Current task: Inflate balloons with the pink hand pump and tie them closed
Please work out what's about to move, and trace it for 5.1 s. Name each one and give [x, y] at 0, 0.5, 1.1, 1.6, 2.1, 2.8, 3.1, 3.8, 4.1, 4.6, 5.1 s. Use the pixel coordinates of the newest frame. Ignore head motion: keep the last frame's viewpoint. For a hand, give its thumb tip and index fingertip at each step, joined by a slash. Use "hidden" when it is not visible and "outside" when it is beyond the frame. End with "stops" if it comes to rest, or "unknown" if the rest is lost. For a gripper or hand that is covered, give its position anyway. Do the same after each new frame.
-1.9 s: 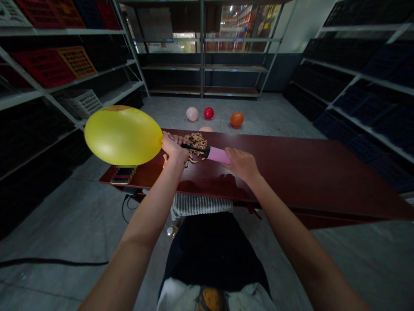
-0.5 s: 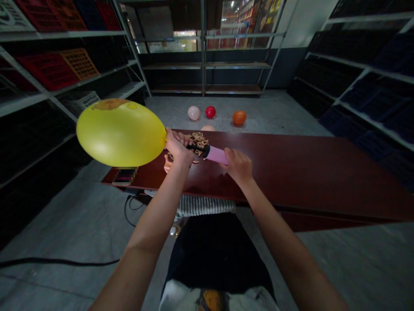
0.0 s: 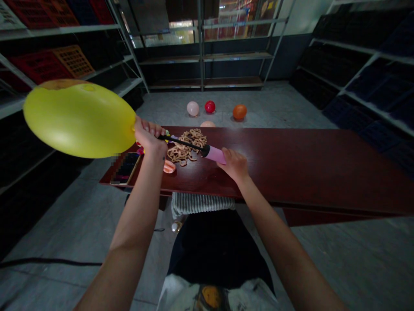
yellow balloon with cartoon print: [80, 118] [135, 108] [114, 130] [56, 113] [98, 92] [90, 112] [82, 97] [156, 106] [129, 129] [105, 128] [112, 133]
pink hand pump: [213, 154] [222, 153] [213, 156] [213, 155] [218, 154] [209, 156] [210, 154] [217, 151] [211, 155] [218, 156] [207, 157]
left hand: [137, 113]/[146, 130] [187, 117]/[195, 136] [165, 126]/[173, 143] [123, 107]/[142, 133] [170, 119]/[180, 136] [157, 122]/[164, 140] [150, 110]/[155, 126] [192, 119]/[195, 132] [176, 123]/[179, 137] [151, 122]/[152, 135] [159, 122]/[164, 140]
right hand: [220, 160]/[222, 150] [222, 160]/[226, 150] [218, 162]/[221, 152] [216, 163]/[219, 154] [220, 160]/[224, 150] [215, 163]/[219, 154] [216, 162]/[218, 155] [219, 158]/[225, 150] [217, 161]/[220, 151] [225, 164]/[227, 152] [211, 167]/[215, 156]

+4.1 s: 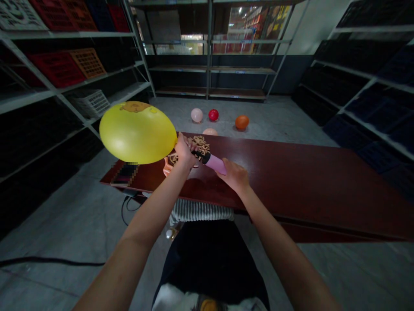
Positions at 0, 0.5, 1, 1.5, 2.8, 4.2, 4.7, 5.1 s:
yellow balloon with cartoon print: [138, 132] [115, 130] [122, 136] [129, 134] [140, 121] [117, 120] [148, 123] [125, 121]
left hand: [183, 130]/[185, 144] [159, 127]/[159, 140] [168, 128]/[171, 146] [173, 127]/[176, 145] [185, 131]/[189, 145] [170, 119]/[176, 138] [190, 125]/[196, 145] [173, 123]/[180, 144]
right hand: [219, 170]/[222, 160] [227, 173]/[230, 162] [214, 175]/[218, 164] [212, 172]/[218, 159] [222, 169]/[226, 160] [220, 170]/[224, 161] [220, 169]/[225, 161] [216, 171]/[221, 163]

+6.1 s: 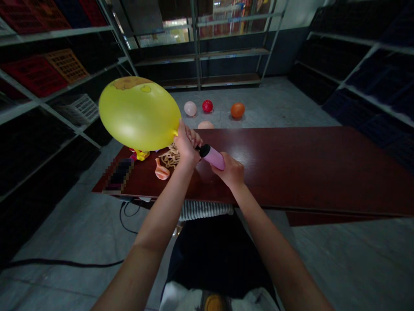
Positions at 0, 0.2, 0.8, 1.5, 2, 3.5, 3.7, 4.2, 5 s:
yellow balloon with cartoon print: [140, 113] [97, 110] [66, 111] [149, 121] [97, 131] [114, 128] [122, 125] [104, 132] [119, 123]
pink hand pump: [213, 157] [208, 159] [205, 161] [212, 156] [204, 159] [196, 149] [199, 151] [216, 162] [207, 154]
left hand: [180, 119]/[187, 138] [171, 121]/[179, 140] [132, 112]/[142, 134] [182, 119]/[188, 136] [158, 126]/[163, 139] [160, 116]/[165, 129] [159, 117]/[161, 129] [152, 123]/[153, 133] [170, 122]/[175, 136]
right hand: [213, 164]/[219, 155] [210, 165]/[216, 156] [209, 167]/[214, 158] [215, 162]/[220, 154] [209, 166]/[213, 156] [194, 161]/[201, 154] [200, 164]/[208, 152] [220, 171]/[226, 159] [208, 163]/[217, 152]

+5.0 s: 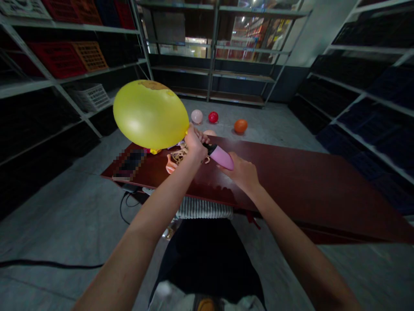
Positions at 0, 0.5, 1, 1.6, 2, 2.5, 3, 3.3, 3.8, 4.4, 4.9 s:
yellow balloon with cartoon print: [151, 115] [146, 122] [143, 121] [161, 124] [156, 127] [148, 120] [150, 107] [147, 119] [120, 106] [164, 101] [162, 112]
pink hand pump: [220, 156] [224, 162] [236, 169] [228, 160] [226, 157] [244, 168] [225, 153] [219, 154] [222, 161] [230, 159] [226, 159]
left hand: [193, 122]/[195, 135] [187, 124]/[188, 134] [185, 121]/[186, 133] [202, 130]/[204, 142] [193, 125]/[191, 136] [188, 122]/[189, 133] [196, 119]/[198, 133] [189, 121]/[191, 132] [171, 118]/[172, 127] [203, 122]/[205, 134] [201, 127]/[201, 137]
right hand: [219, 165]/[228, 156] [226, 171]/[234, 160] [237, 177]/[241, 168] [229, 169]/[233, 156] [231, 166]/[234, 154] [247, 176]/[250, 166] [227, 165]/[232, 155] [221, 164]/[228, 152] [226, 167]/[230, 159] [230, 166]/[235, 157] [227, 166]/[232, 157]

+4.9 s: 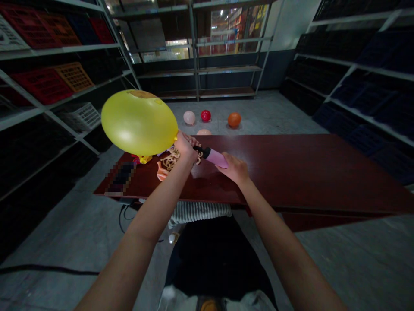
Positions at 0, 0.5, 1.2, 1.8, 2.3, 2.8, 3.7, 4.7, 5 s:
yellow balloon with cartoon print: [140, 122] [91, 115] [148, 110] [102, 121] [83, 97] [154, 104] [73, 99] [150, 127] [131, 134]
left hand: [184, 130]/[185, 140] [149, 117]/[155, 131] [195, 124]/[199, 138] [164, 122]/[170, 136] [151, 108]/[160, 124] [196, 122]/[200, 137] [144, 109]/[153, 128] [192, 127]/[196, 139] [173, 132]/[174, 142]

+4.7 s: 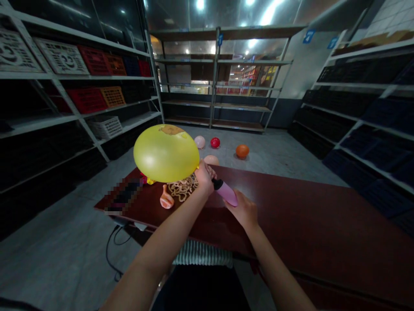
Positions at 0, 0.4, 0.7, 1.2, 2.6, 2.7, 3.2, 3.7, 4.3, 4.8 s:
yellow balloon with cartoon print: [166, 153] [147, 156] [130, 149] [141, 138] [112, 148] [113, 145] [138, 157] [123, 162] [107, 153] [123, 155]
pink hand pump: [225, 192] [219, 195] [225, 193] [215, 184] [222, 197] [219, 197] [212, 193] [222, 201] [218, 197] [207, 190]
left hand: [204, 158]/[206, 171] [185, 160]/[185, 170] [171, 150]/[170, 159] [177, 145]/[181, 159] [159, 145]/[162, 161] [164, 147]/[166, 164] [178, 156]/[180, 172] [168, 160]/[167, 173] [159, 149]/[164, 167] [172, 155]/[175, 171]
right hand: [227, 198]/[231, 190] [224, 203]/[227, 192] [230, 202]/[231, 189] [218, 193]/[221, 182] [224, 208]/[225, 194] [221, 207]/[223, 195] [213, 205]/[216, 191] [227, 211]/[229, 195] [221, 205]/[224, 192] [208, 203]/[213, 188]

